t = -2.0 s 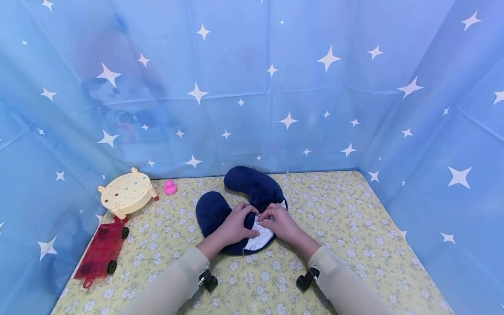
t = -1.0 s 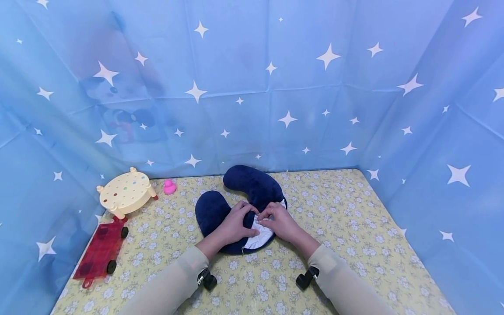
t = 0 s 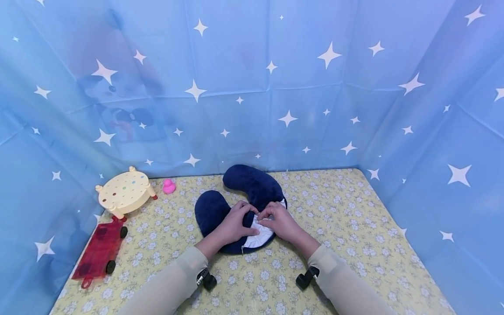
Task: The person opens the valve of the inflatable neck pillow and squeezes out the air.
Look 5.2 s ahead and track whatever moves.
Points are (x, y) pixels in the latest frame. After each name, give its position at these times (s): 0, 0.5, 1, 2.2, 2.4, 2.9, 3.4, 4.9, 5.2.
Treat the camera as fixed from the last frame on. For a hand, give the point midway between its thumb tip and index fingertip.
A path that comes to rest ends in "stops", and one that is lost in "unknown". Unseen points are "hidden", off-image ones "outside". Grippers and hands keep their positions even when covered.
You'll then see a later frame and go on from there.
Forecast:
left hand: (266, 223) (265, 223) (264, 218) (246, 207) (250, 214) (251, 221) (258, 226) (257, 234) (257, 234)

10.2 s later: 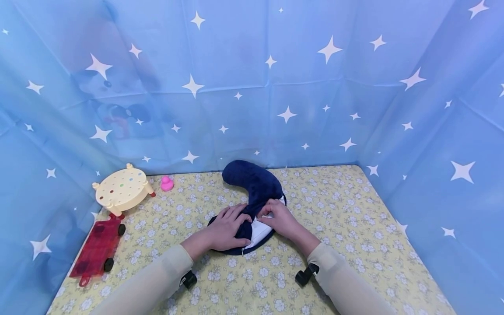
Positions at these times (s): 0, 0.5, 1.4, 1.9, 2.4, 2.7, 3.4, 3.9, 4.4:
left hand: (256, 232) (259, 225) (261, 227) (261, 227) (246, 219) (240, 215) (264, 241) stops

